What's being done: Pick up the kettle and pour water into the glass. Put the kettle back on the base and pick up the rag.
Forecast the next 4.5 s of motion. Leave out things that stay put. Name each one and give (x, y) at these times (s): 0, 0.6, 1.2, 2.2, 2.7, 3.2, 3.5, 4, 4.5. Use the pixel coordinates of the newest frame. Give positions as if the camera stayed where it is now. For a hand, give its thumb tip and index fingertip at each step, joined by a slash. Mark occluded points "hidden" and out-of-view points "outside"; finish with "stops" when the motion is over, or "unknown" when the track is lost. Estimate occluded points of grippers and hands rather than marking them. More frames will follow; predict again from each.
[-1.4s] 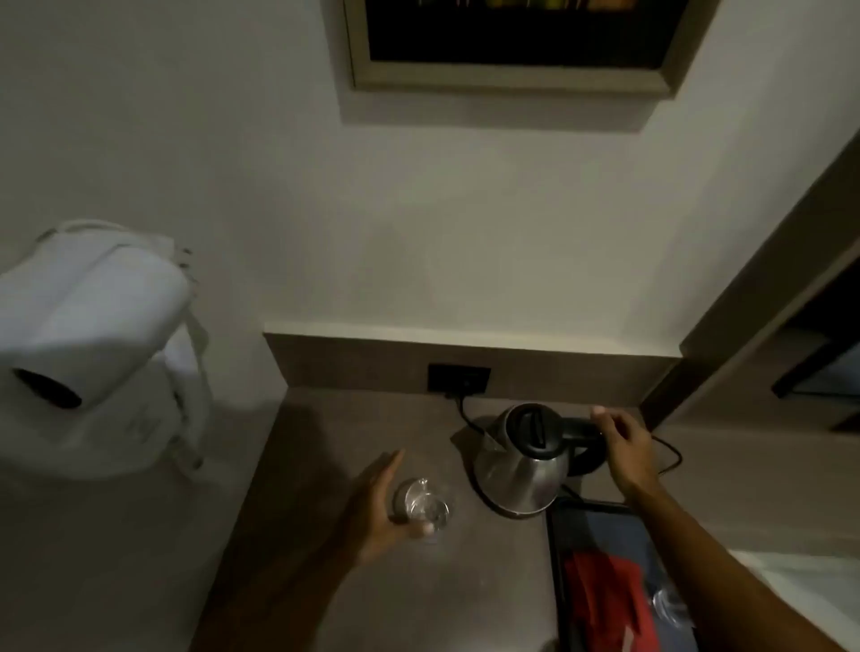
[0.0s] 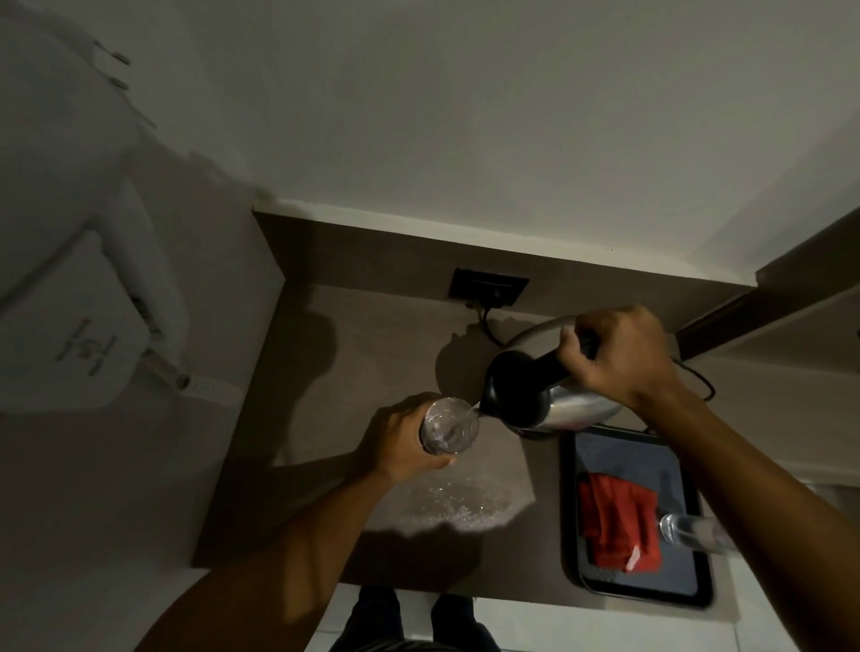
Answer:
stainless steel electric kettle: (554, 380) (568, 369) (574, 367) (555, 388) (551, 377) (555, 379) (564, 379) stops
red rag: (619, 522) (619, 522) (619, 522) (619, 522) (619, 522) (619, 522) (619, 522) (619, 522) (613, 496)
right hand: (566, 326)/(585, 357) (577, 306)/(612, 337) (574, 307)/(615, 335) (580, 318)/(589, 354) (637, 336)/(623, 356) (641, 336)/(627, 359) (658, 345)/(636, 358) (621, 437)/(644, 419) (586, 515)/(613, 482)

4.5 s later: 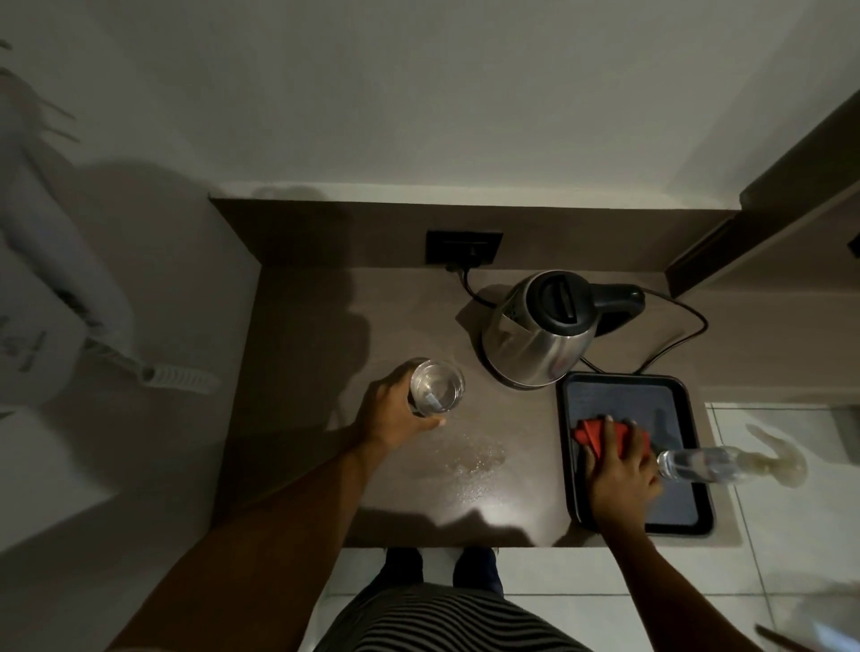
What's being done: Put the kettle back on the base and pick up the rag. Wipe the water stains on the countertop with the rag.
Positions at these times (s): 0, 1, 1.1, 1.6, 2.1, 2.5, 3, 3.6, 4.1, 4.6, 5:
red rag: (607, 440) (354, 498) (369, 510) (349, 475) (388, 473) (490, 436) (471, 447) (490, 429) (337, 538) (351, 520) (467, 434)
left hand: (445, 425)/(425, 365) (322, 453)/(312, 419) stops
right hand: (582, 460)/(607, 426) (354, 541)/(358, 482) (377, 527)/(365, 498) (350, 509)/(362, 458) (388, 500)/(408, 458) (487, 457)/(518, 430) (481, 466)/(490, 427) (489, 437)/(514, 412) (340, 542)/(341, 518) (349, 522)/(350, 515) (485, 436)/(476, 424)

